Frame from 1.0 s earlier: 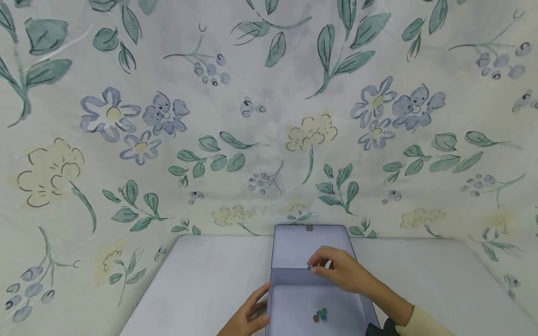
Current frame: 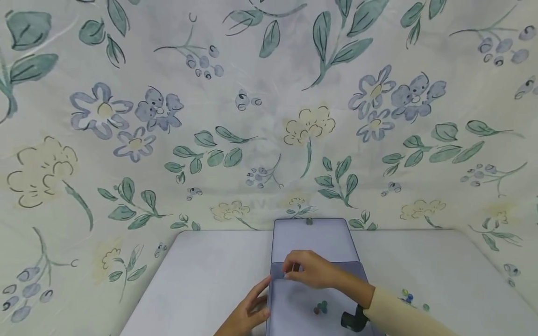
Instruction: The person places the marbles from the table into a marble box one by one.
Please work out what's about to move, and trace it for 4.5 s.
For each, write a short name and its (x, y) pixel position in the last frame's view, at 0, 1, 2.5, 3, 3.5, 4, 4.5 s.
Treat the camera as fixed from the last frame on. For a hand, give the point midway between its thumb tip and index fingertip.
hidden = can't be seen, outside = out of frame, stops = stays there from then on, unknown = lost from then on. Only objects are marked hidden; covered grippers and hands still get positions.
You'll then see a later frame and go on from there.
blue glass marble: (285, 275) (276, 293) (282, 301) (294, 301) (307, 300) stops
right hand: (270, 274) (268, 291) (274, 299) (273, 299) (270, 295) (274, 284) (305, 275)

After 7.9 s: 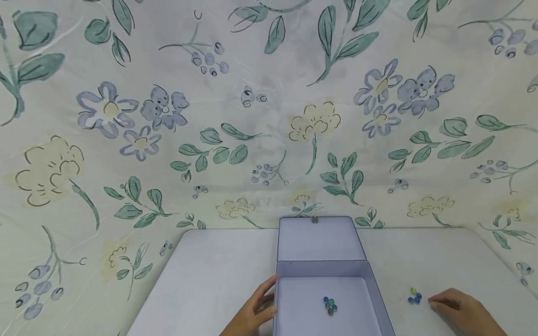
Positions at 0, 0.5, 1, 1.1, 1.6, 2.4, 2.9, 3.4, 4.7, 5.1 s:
pale green glass marble: (434, 306) (433, 308) (433, 302) (432, 300) (432, 294) (428, 288) (415, 279) (386, 270) (341, 258) (328, 257)
right hand: (410, 301) (411, 304) (410, 300) (410, 299) (409, 294) (406, 285) (396, 276) (371, 268) (326, 257) (315, 257)

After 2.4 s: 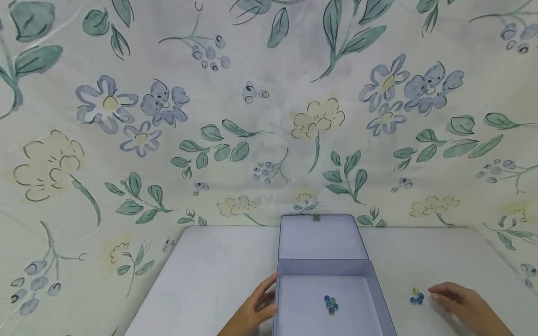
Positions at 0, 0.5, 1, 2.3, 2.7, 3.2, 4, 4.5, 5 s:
pale green glass marble: (432, 294) (419, 284) (389, 275) (341, 261) (328, 260) (320, 261) (303, 276) (303, 287) (299, 286)
right hand: (409, 290) (399, 280) (373, 271) (326, 259) (315, 259) (306, 260) (289, 273) (288, 284) (285, 283)

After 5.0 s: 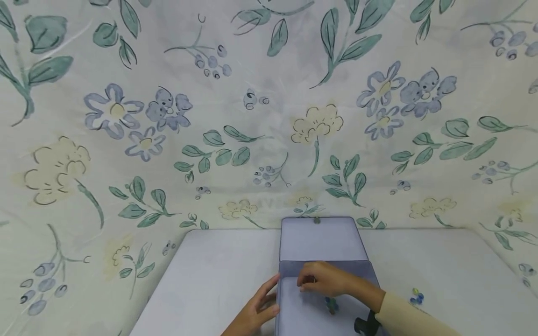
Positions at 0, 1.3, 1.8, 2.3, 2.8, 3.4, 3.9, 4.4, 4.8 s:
pale green glass marble: (300, 288) (309, 306) (309, 305) (309, 305) (309, 305) (314, 302) stops
right hand: (286, 286) (295, 304) (296, 303) (295, 303) (295, 303) (290, 295) (302, 283) (339, 269) (377, 268)

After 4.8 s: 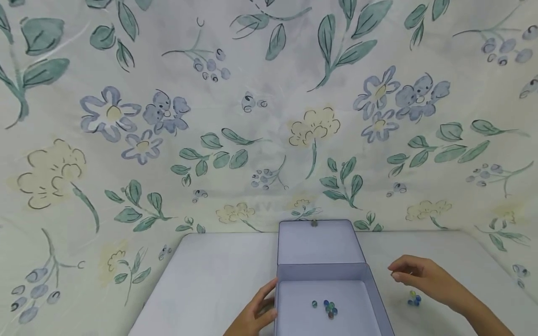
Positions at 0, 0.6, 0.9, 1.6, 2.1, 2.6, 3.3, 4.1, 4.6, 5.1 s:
right hand: (375, 269) (399, 275) (401, 278) (393, 290) stops

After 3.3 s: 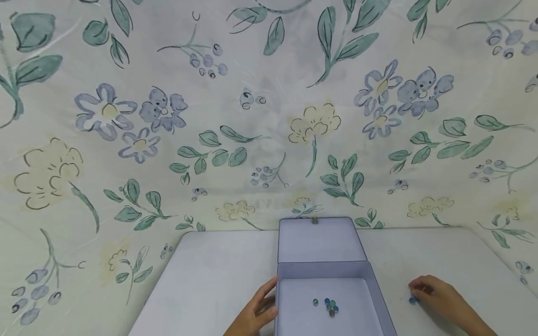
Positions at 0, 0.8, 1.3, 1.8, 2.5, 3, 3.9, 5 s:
yellow glass marble: (413, 290) hidden hidden hidden (416, 283) (411, 280) (401, 274) (368, 265)
right hand: (394, 285) (394, 287) (393, 288) (394, 286) (399, 280) (395, 278) (383, 271) (350, 262)

